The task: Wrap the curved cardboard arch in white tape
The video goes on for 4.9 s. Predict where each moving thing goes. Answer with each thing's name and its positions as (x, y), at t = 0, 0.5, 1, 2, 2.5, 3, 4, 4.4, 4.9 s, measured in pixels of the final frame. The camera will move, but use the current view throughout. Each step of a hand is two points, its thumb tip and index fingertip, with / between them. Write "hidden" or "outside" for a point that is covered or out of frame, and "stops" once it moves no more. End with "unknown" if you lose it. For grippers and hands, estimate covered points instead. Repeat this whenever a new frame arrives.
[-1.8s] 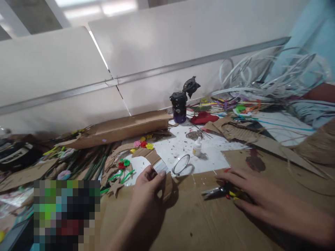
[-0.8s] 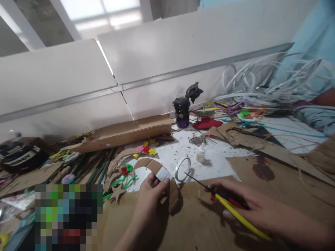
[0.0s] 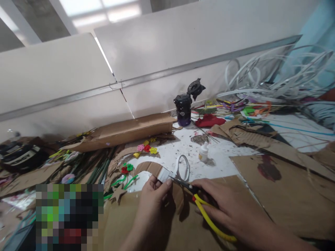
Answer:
curved cardboard arch: (163, 174) (163, 174) (163, 174) (163, 174) (159, 172) (150, 168) (151, 162) (153, 158) (153, 159)
dark-bladed scissors with yellow and red handles: (198, 196) (195, 195) (195, 195) (196, 195) (200, 194) (206, 198) (219, 207) stops
left hand: (174, 178)/(166, 174) (174, 178)/(167, 176) (173, 178)/(166, 177) (174, 179)/(167, 176) (169, 176)/(161, 176) (161, 172)/(154, 171) (162, 185)/(159, 161) (162, 173)/(157, 160) (170, 179)/(163, 165)

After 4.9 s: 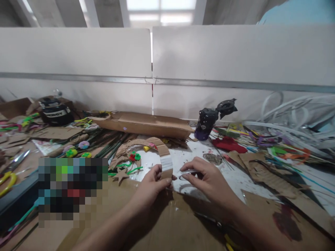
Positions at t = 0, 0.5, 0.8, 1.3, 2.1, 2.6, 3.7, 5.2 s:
curved cardboard arch: (165, 157) (164, 157) (165, 156) (166, 157) (174, 160) stops
thin white tape roll: (191, 176) (187, 180) (188, 179) (188, 181) (187, 184) (189, 184) (189, 183) (195, 175)
left hand: (176, 181)/(172, 166) (175, 179)/(171, 167) (175, 179)/(170, 167) (176, 181)/(172, 170) (180, 183)/(174, 183) (180, 182)/(174, 182) (181, 180)/(177, 182) (178, 178)/(173, 182)
right hand: (184, 173)/(181, 174) (181, 178)/(177, 178) (180, 177)/(177, 179) (179, 177)/(179, 182) (179, 177)/(177, 181) (182, 177)/(180, 182) (183, 178)/(180, 182) (187, 171)/(186, 175)

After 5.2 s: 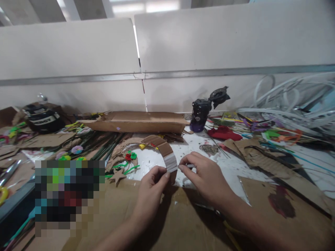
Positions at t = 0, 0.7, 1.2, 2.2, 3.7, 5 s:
curved cardboard arch: (169, 157) (168, 157) (168, 157) (170, 158) (156, 158) (145, 177)
thin white tape roll: (190, 168) (190, 167) (189, 168) (187, 171) (186, 176) (180, 178)
left hand: (173, 173)/(170, 178) (173, 174)/(169, 178) (173, 175)/(168, 179) (176, 174)/(171, 180) (170, 169)/(168, 163) (155, 190)/(155, 187)
right hand: (183, 165)/(182, 169) (182, 164)/(181, 168) (182, 165)/(181, 168) (177, 171)/(180, 171) (183, 168)/(177, 169) (254, 248)/(218, 213)

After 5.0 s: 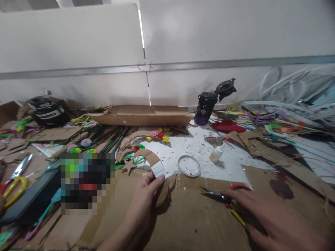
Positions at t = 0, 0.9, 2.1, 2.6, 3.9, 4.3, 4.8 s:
curved cardboard arch: (156, 165) (155, 168) (159, 175) (159, 175) (159, 175) (156, 173) (165, 175)
dark-bladed scissors with yellow and red handles: (229, 202) (215, 211) (191, 208) (188, 207) (188, 206) (198, 207) (201, 213)
left hand: (167, 176)/(166, 174) (167, 177)/(166, 173) (171, 179)/(167, 168) (171, 179)/(167, 169) (170, 179)/(166, 169) (166, 176)/(163, 167) (176, 187)/(173, 173)
right hand: (255, 224)/(224, 196) (212, 222)/(202, 204) (191, 216)/(182, 201) (190, 217)/(179, 202) (186, 211)/(177, 201) (202, 219)/(190, 203) (194, 193)/(188, 194)

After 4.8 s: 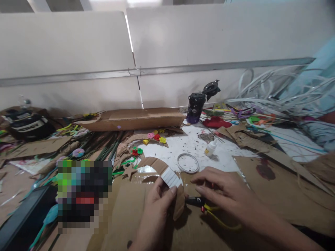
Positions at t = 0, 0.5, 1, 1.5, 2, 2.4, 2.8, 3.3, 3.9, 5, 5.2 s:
curved cardboard arch: (168, 174) (169, 168) (149, 163) (150, 163) (151, 162) (155, 161) (163, 159) stops
thin white tape roll: (188, 163) (188, 163) (186, 165) (178, 163) (179, 165) (181, 167) hidden hidden hidden (180, 164) (180, 164)
left hand: (180, 184)/(175, 172) (175, 185)/(170, 185) (155, 178)/(152, 180) (156, 179)/(151, 180) (158, 181)/(154, 176) (163, 179)/(160, 177) (170, 178)/(168, 178) (170, 179)/(169, 177) (170, 178)/(168, 178) stops
right hand: (198, 187)/(192, 189) (179, 175)/(181, 180) (182, 162)/(178, 164) (174, 162)/(172, 165) (172, 170)/(172, 170) (173, 174)/(176, 173) (172, 178)/(174, 177) (173, 177)/(175, 178) (173, 176)/(174, 178) (174, 175)/(174, 178) (175, 175)/(172, 177)

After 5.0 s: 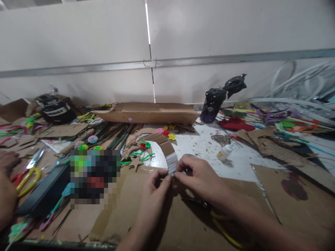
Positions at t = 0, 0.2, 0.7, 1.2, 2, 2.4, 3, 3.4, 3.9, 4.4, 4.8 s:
curved cardboard arch: (171, 158) (169, 157) (169, 158) (169, 158) (168, 159) (172, 159) (171, 159) (170, 161) (166, 163) (166, 166) (167, 172)
dark-bladed scissors with yellow and red handles: (210, 210) (210, 210) (210, 210) (210, 210) (210, 210) (210, 210) (210, 210) (210, 210) (210, 210) (212, 214) (226, 213)
left hand: (175, 176)/(171, 175) (173, 175)/(171, 175) (172, 175)/(168, 175) (171, 175)/(168, 175) (172, 174)/(170, 177) (173, 177)/(174, 179) (176, 175)/(174, 179) (177, 177)/(171, 182) (178, 177)/(173, 174) (180, 179)/(174, 169) (182, 181)/(177, 175)
right hand: (180, 173)/(179, 176) (181, 173)/(178, 175) (182, 169)/(179, 170) (181, 168)/(180, 169) (182, 165)/(180, 164) (177, 175)/(179, 175) (178, 175)/(180, 177) (178, 173)/(182, 178) (188, 174)/(187, 176) (235, 226)/(212, 213) (232, 220)/(215, 202)

